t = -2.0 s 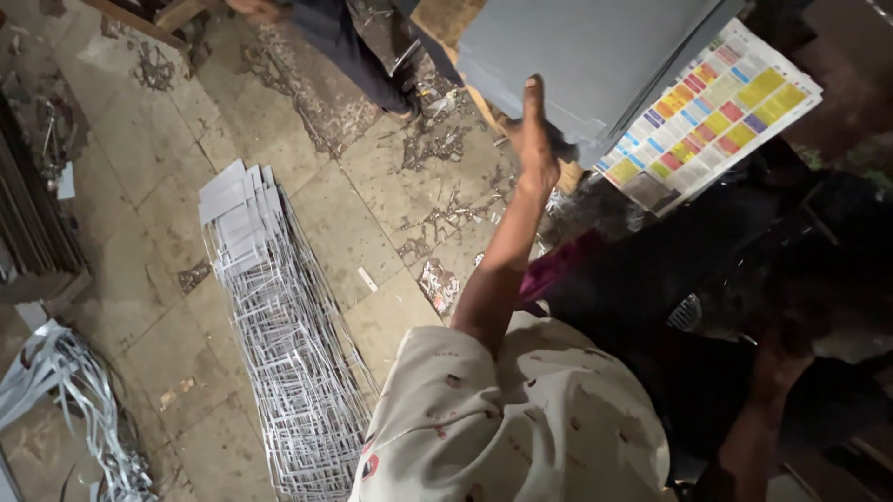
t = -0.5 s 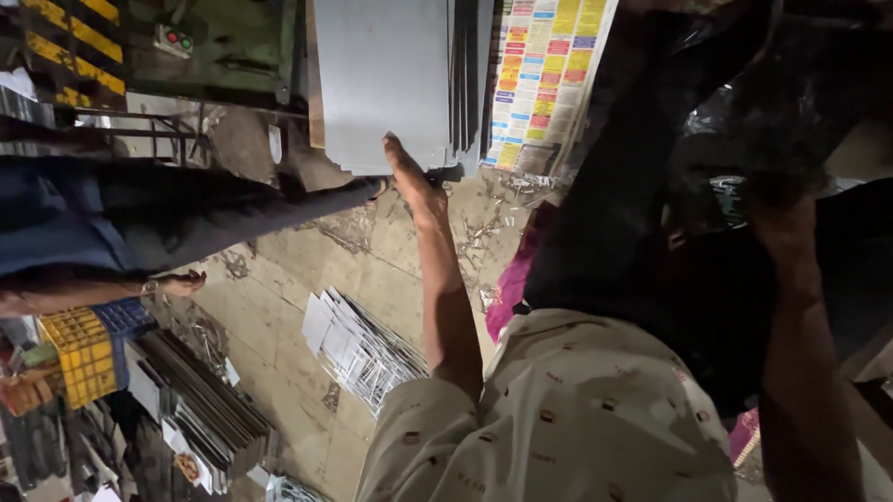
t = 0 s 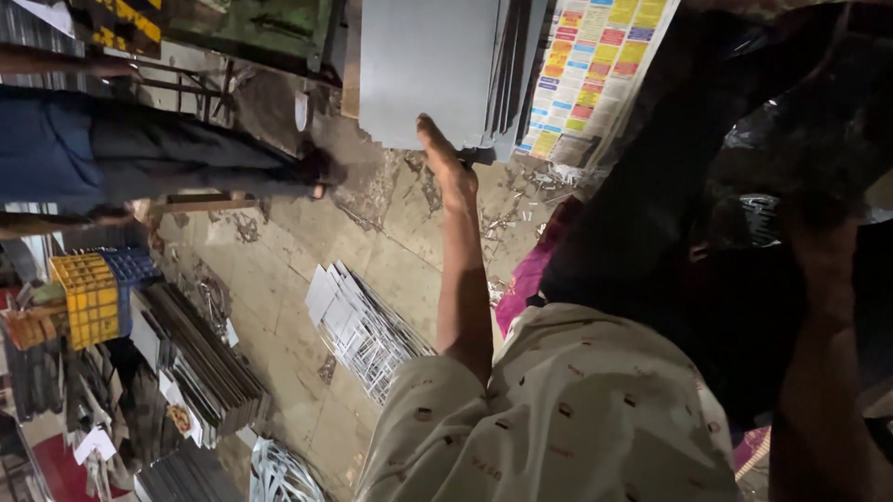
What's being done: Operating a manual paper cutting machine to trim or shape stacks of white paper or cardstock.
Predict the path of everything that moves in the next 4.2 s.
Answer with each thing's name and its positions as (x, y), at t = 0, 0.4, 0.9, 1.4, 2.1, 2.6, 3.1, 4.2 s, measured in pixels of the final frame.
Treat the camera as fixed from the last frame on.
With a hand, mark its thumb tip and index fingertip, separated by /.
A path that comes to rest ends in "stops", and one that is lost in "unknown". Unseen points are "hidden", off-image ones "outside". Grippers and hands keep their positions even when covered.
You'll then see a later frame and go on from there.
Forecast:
grey sheet with notched corners (first): (430, 59) (431, 59) (438, 68) (481, 13) outside outside outside outside
left hand: (419, 126)/(426, 111) (425, 124)/(425, 101) (424, 112)/(423, 121) (449, 111)/(456, 111) outside (601, 4)/outside (603, 5)/outside outside
right hand: (785, 197)/(794, 191) (786, 196)/(793, 182) (781, 198)/(786, 187) (832, 212)/(843, 205) (888, 204)/outside (878, 219)/(889, 217) unknown

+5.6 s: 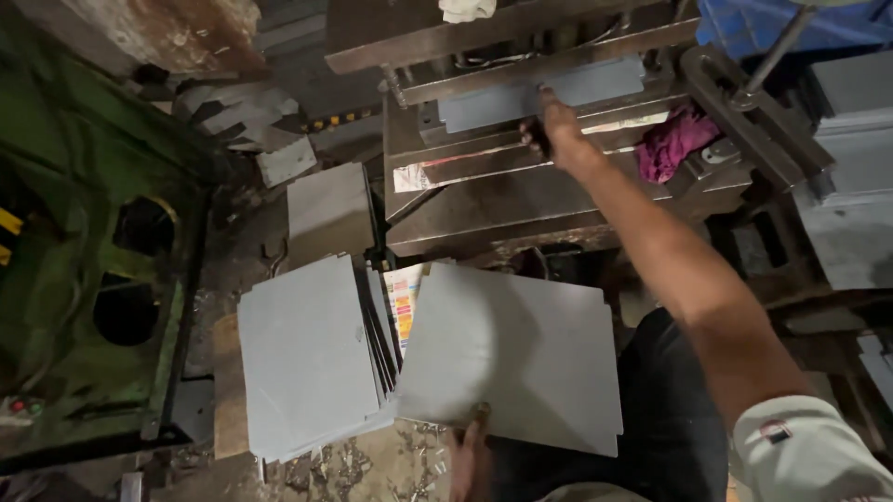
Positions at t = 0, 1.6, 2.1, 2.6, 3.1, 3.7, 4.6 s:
grey sheet with notched corners (first): (509, 356) hidden hidden (576, 349) (597, 177) (599, 92) (596, 100)
grey sheet with rectangular cutout: (541, 95) outside stops
right hand: (545, 84)/(526, 121) outside outside unknown

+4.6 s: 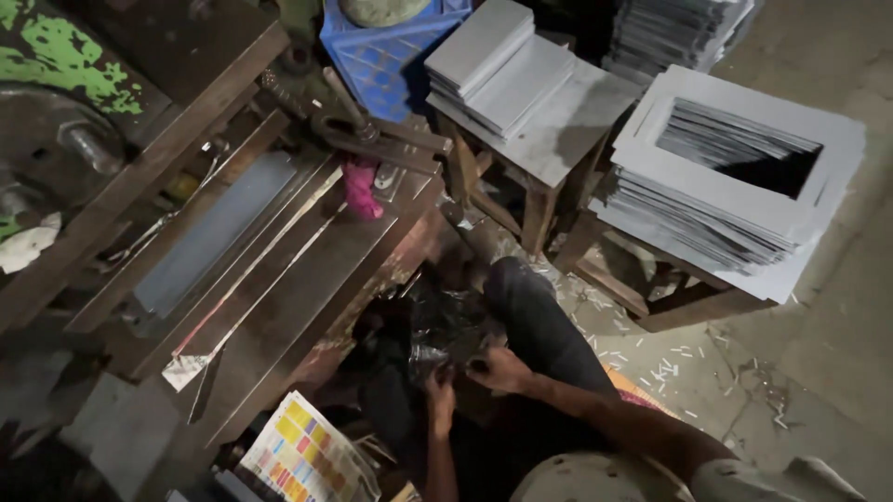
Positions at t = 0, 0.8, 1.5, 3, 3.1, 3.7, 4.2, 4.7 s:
grey sheet with notched corners (first): (216, 233) (216, 233) (228, 231) (489, 268) (475, 277) (503, 253) (504, 251) (619, 214)
grey sheet with notched corners (second): outside outside outside outside (263, 416) (227, 218) (208, 196) (227, 195)
left hand: (452, 362)/(452, 355) (441, 339)/(447, 343) (443, 331)/(447, 336) outside outside (220, 277)/(242, 299) (193, 230)/(213, 232) (434, 341)/(436, 340)
right hand: (468, 373)/(467, 363) (388, 276)/(387, 283) (279, 248)/(282, 249) (556, 301)/(558, 284) (540, 332)/(545, 306) (553, 307)/(551, 296) (548, 302)/(545, 299) (637, 268)/(606, 281)

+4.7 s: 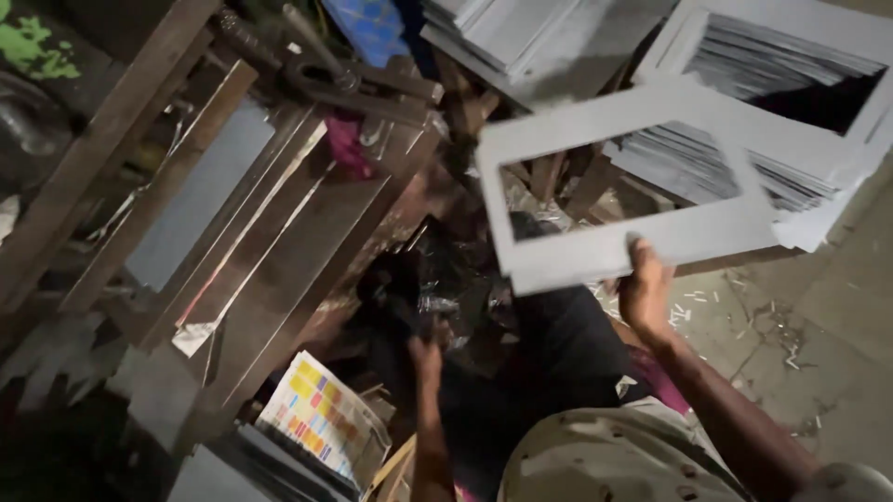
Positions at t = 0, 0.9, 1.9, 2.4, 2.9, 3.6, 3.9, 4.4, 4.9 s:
grey sheet with notched corners (first): (624, 185) hidden hidden hidden hidden hidden hidden (674, 41) hidden
grey sheet with notched corners (second): (199, 192) hidden hidden (183, 196) (237, 201) (496, 210) (478, 237) (539, 239) (777, 68)
grey sheet with notched corners (third): (209, 480) (209, 480) outside (350, 403) (336, 395) (211, 226) (190, 209) stops
left hand: (437, 321)/(439, 319) (391, 361)/(385, 355) outside (332, 497)/(319, 481) (366, 480)/(340, 467) (216, 283)/(233, 288) (169, 247)/(190, 245) (359, 269)/(365, 263) (439, 325)/(438, 319)
right hand: (645, 241)/(612, 254) (524, 248)/(497, 264) (421, 299)/(413, 294) (184, 196)/(207, 241) (284, 234)/(284, 231) (566, 270)/(562, 258) (543, 295)/(540, 284) (581, 298)/(581, 277) (809, 150)/(783, 154)

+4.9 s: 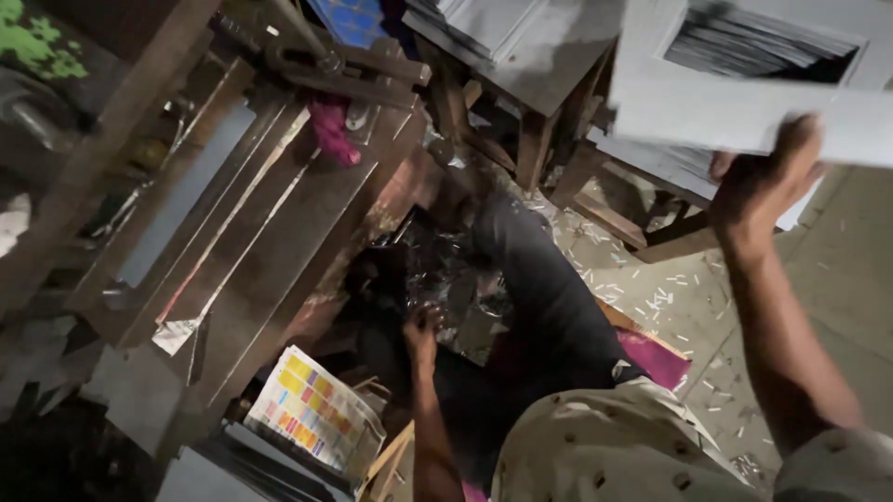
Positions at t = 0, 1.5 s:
grey sheet with notched corners (second): (760, 49) (739, 59)
right hand: (789, 127)/(765, 133) (730, 104)/(786, 45)

